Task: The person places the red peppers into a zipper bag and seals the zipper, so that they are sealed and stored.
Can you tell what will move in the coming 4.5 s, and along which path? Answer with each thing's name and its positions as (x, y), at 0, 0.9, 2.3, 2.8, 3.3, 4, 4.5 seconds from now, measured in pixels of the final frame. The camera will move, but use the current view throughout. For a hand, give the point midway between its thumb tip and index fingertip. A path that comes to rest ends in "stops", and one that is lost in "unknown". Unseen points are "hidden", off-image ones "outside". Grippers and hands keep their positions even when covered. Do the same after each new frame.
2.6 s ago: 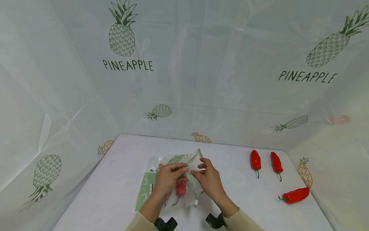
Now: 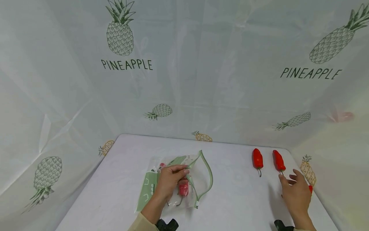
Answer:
red pepper: (308, 191) (300, 192) (283, 180) (264, 174) (246, 171) (231, 167) (215, 169)
right hand: (294, 175) (314, 194) (292, 178) (271, 172) (251, 169) (232, 162) (218, 163)

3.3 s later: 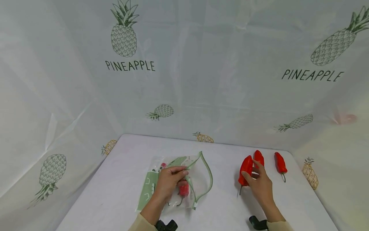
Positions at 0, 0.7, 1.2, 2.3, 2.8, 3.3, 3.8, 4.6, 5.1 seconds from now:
red pepper: (246, 171) (228, 165) (213, 166) (196, 171) (193, 169) (192, 171) (194, 173) (193, 173) (186, 178)
left hand: (188, 172) (189, 172) (191, 173) (189, 167) (186, 165) (185, 164) (187, 169) stops
right hand: (252, 170) (233, 163) (218, 164) (198, 170) (195, 169) stops

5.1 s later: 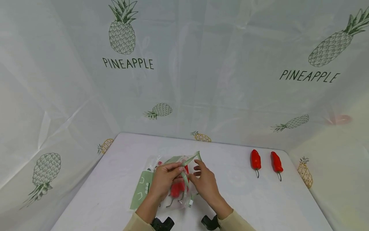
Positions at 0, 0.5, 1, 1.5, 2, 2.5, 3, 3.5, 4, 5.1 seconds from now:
right hand: (192, 170) (194, 168) (199, 164) (210, 159) (224, 154) (233, 151) (242, 150) (256, 150) (262, 154) (257, 158)

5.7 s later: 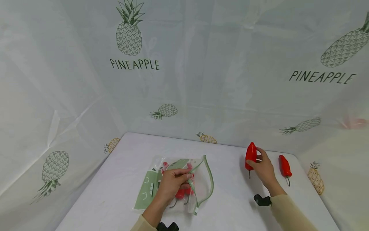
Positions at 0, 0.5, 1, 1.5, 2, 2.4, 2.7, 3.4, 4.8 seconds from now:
red pepper: (251, 157) (246, 156) (240, 160) (233, 163) (222, 167) (207, 173) (201, 177) (195, 181) (193, 178)
right hand: (256, 156) (252, 155) (245, 157) (240, 160) (228, 165) (212, 171) (204, 176) (193, 181) (191, 175)

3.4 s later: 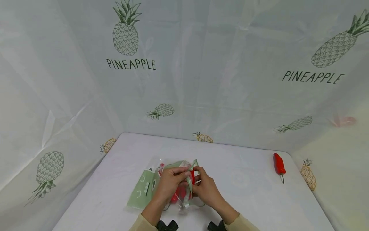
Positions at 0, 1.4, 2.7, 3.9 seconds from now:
red pepper: (192, 179) (190, 177) (188, 187) (188, 187)
right hand: (190, 179) (188, 173) (194, 171) (216, 158)

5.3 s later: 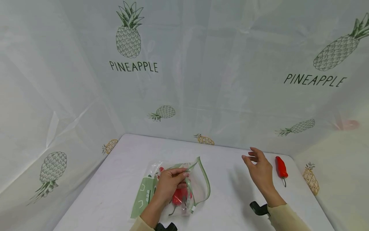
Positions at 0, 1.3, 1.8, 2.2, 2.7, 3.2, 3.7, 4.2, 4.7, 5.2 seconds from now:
red pepper: (281, 167) (281, 167) (281, 167) (280, 165) (275, 165) (261, 169) (252, 167) (246, 160) (240, 161) (234, 162)
right hand: (251, 154) (276, 155) (285, 158) (287, 165) (283, 167) (270, 166) (258, 165) (251, 161) (246, 159) (240, 160)

